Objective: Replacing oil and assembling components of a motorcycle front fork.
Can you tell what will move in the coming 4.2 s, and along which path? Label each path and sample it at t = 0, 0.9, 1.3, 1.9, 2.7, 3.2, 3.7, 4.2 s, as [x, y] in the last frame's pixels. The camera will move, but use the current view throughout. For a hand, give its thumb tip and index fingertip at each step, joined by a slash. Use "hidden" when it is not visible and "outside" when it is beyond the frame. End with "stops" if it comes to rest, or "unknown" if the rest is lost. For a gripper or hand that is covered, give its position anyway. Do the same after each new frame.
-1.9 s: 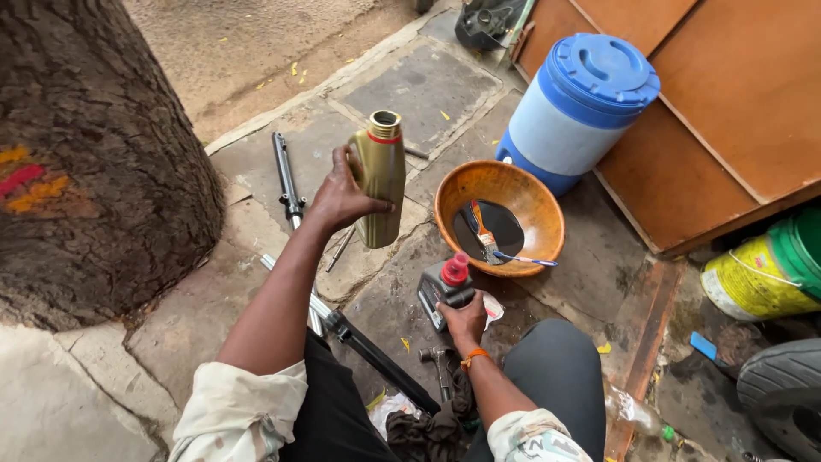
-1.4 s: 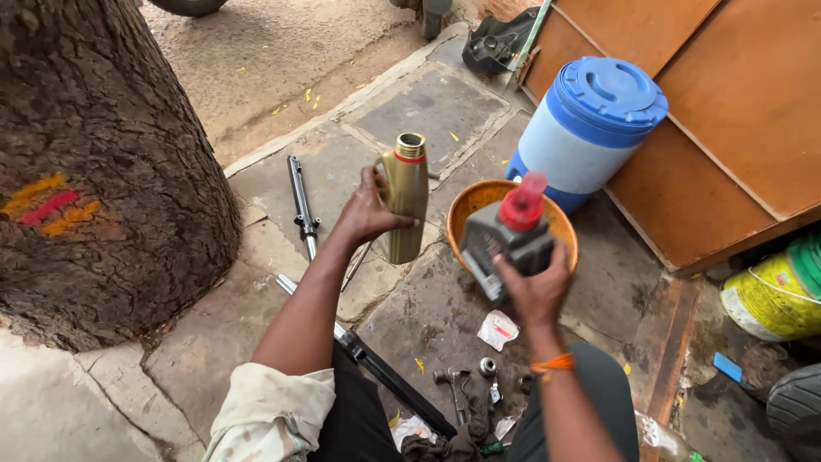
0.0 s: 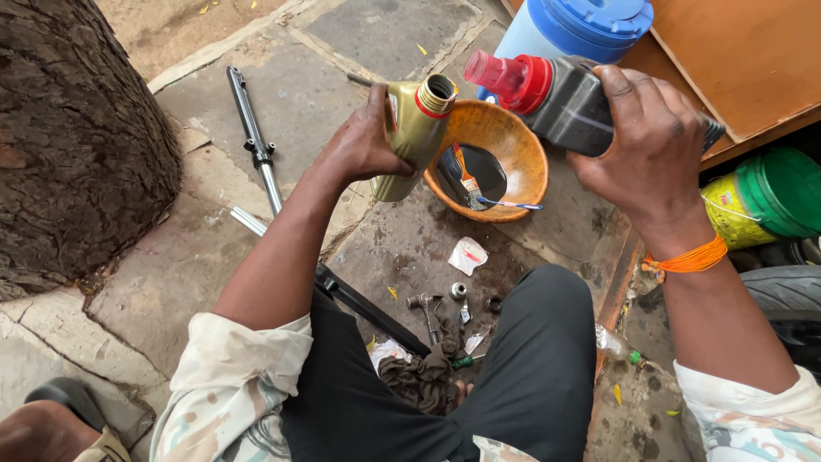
grey Motul oil bottle with red spout: [593, 109] [620, 90] [627, 83] [640, 78] [637, 77] stops
right hand: [579, 136]/[601, 77] [598, 118]/[608, 71] [609, 111]/[608, 65] [610, 106]/[614, 63] [602, 104]/[613, 54] [595, 106]/[607, 50] [596, 103]/[610, 46] [594, 102]/[610, 43]

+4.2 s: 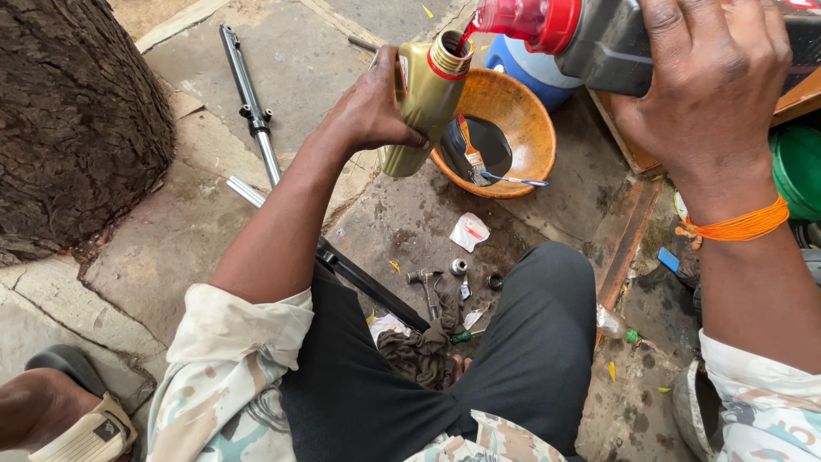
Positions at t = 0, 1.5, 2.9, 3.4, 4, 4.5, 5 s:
gold plastic oil bottle: [425, 104] [428, 107] [432, 104] [426, 104] [403, 98] [402, 86] outside
grey Motul oil bottle with red spout: [673, 38] [664, 42] [639, 55] [546, 92] [447, 205] [430, 205] [421, 212]
left hand: [422, 148]/[398, 55] [426, 147]/[401, 57] [426, 146]/[403, 56] [424, 143]/[395, 61] [411, 134]/[369, 51] [411, 127]/[366, 43] [410, 44]/outside
right hand: [625, 71]/[653, 0] [633, 74]/[641, 9] [616, 85]/[625, 26] [529, 127]/[558, 68] [441, 210]/[466, 171] [432, 219]/[458, 184] [435, 225]/[460, 188]

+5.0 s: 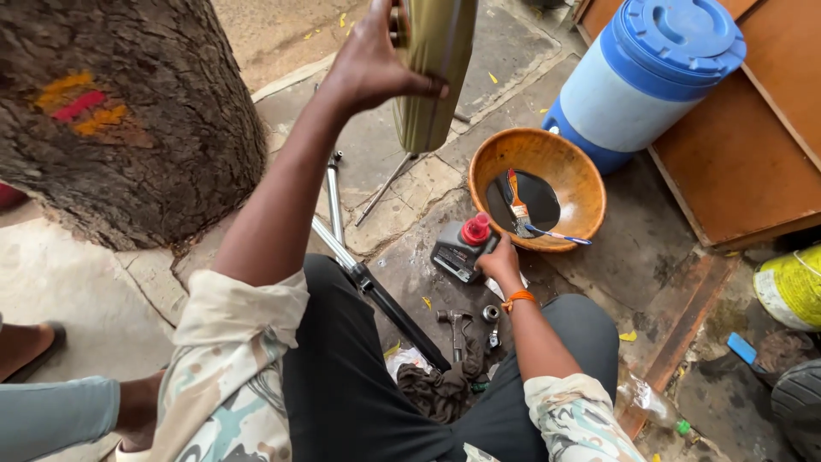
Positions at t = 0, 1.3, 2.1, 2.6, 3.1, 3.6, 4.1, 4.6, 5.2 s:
gold plastic oil bottle: [434, 62] [436, 29] [414, 143] [429, 149] stops
grey Motul oil bottle with red spout: [463, 250] [465, 248] [500, 206] [568, 136] [585, 128] [595, 113] [605, 102] [610, 96] [592, 107]
left hand: [442, 98]/[404, 0] [450, 46]/outside [415, 169]/[392, 103] [426, 178]/[409, 107] stops
right hand: [475, 264]/[505, 231] [475, 264]/[493, 231] [491, 213]/[536, 183] [549, 159]/[577, 99] [549, 152]/[559, 86] [547, 141]/[557, 76] [553, 128]/[563, 74] [560, 124]/[566, 71] [556, 135]/[563, 79]

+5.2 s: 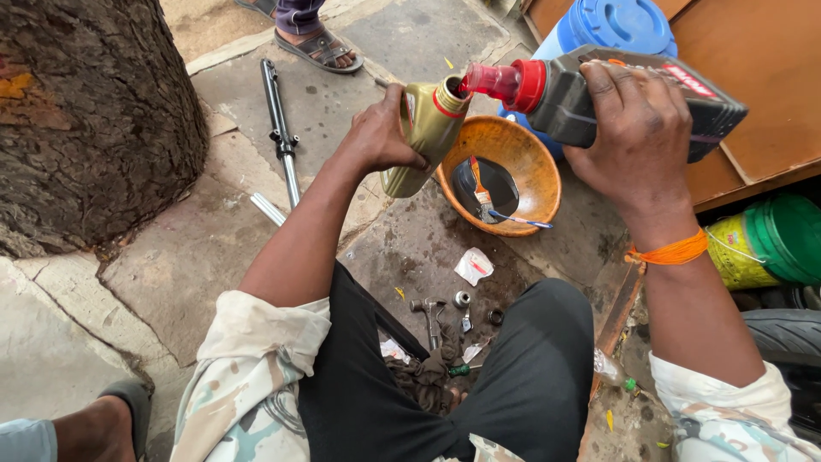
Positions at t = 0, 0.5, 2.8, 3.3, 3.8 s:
gold plastic oil bottle: [427, 136] [425, 130] hidden hidden outside
grey Motul oil bottle with red spout: [616, 103] [495, 175] [436, 247] stops
right hand: [574, 128]/[592, 73] [489, 183]/[517, 137] [454, 267]/[465, 232] stops

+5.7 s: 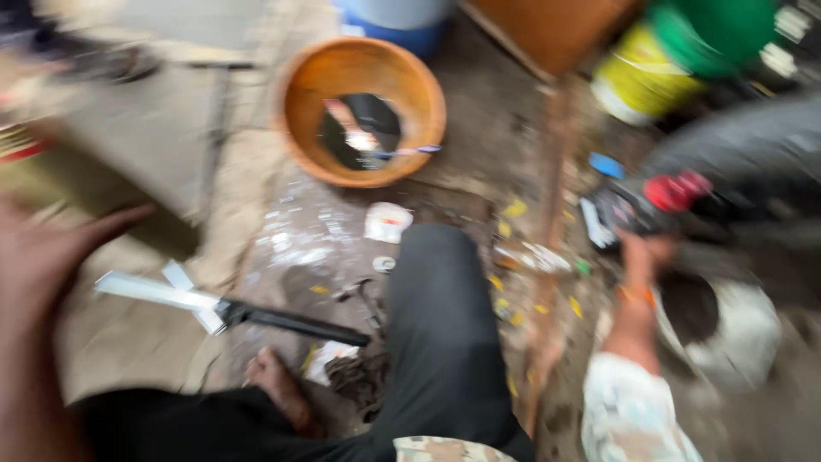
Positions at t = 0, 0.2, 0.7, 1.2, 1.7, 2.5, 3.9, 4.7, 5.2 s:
gold plastic oil bottle: hidden [109, 188] [157, 200] [276, 267] [306, 247] [301, 229] [312, 205] [277, 175] [247, 142]
grey Motul oil bottle with red spout: [635, 212] [637, 214] [601, 229] stops
black and chrome fork leg: [233, 312] [233, 312] [233, 312] [233, 312] [233, 312] [225, 293] [160, 252] [196, 248] [208, 203]
right hand: [624, 225]/[660, 218] [609, 224]/[637, 202] [352, 273]/[264, 203] [315, 284]/[270, 226] [317, 273]/[292, 226] [308, 255]/[298, 207] [321, 230]/[326, 188] [278, 209]/[291, 148] [267, 164]/[244, 106]

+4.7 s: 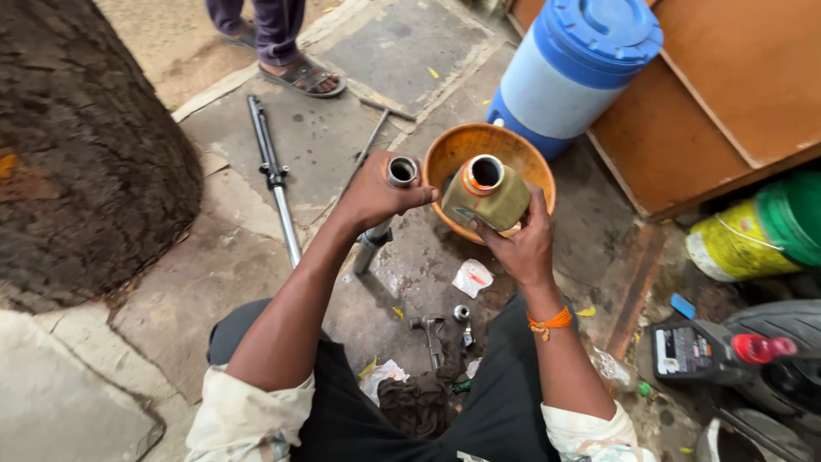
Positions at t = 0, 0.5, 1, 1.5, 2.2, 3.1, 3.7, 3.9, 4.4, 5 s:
gold plastic oil bottle: [485, 198] [504, 168] [528, 123] [528, 107] [531, 100] [536, 80] [545, 71] [547, 67] [545, 67] [536, 74]
black and chrome fork leg: [381, 225] [403, 196] [397, 194] stops
left hand: [436, 195]/[409, 198] [440, 181]/[423, 191] [442, 161]/[424, 171] [443, 163]/[431, 162] [443, 162]/[431, 150] stops
right hand: [472, 222]/[506, 184] [499, 187]/[531, 146] [531, 151]/[540, 110] [520, 145]/[530, 98] [532, 136]/[526, 98] [546, 123]/[533, 82] [547, 113]/[540, 75] [554, 111]/[541, 72] [552, 115]/[538, 78] [546, 123]/[522, 80]

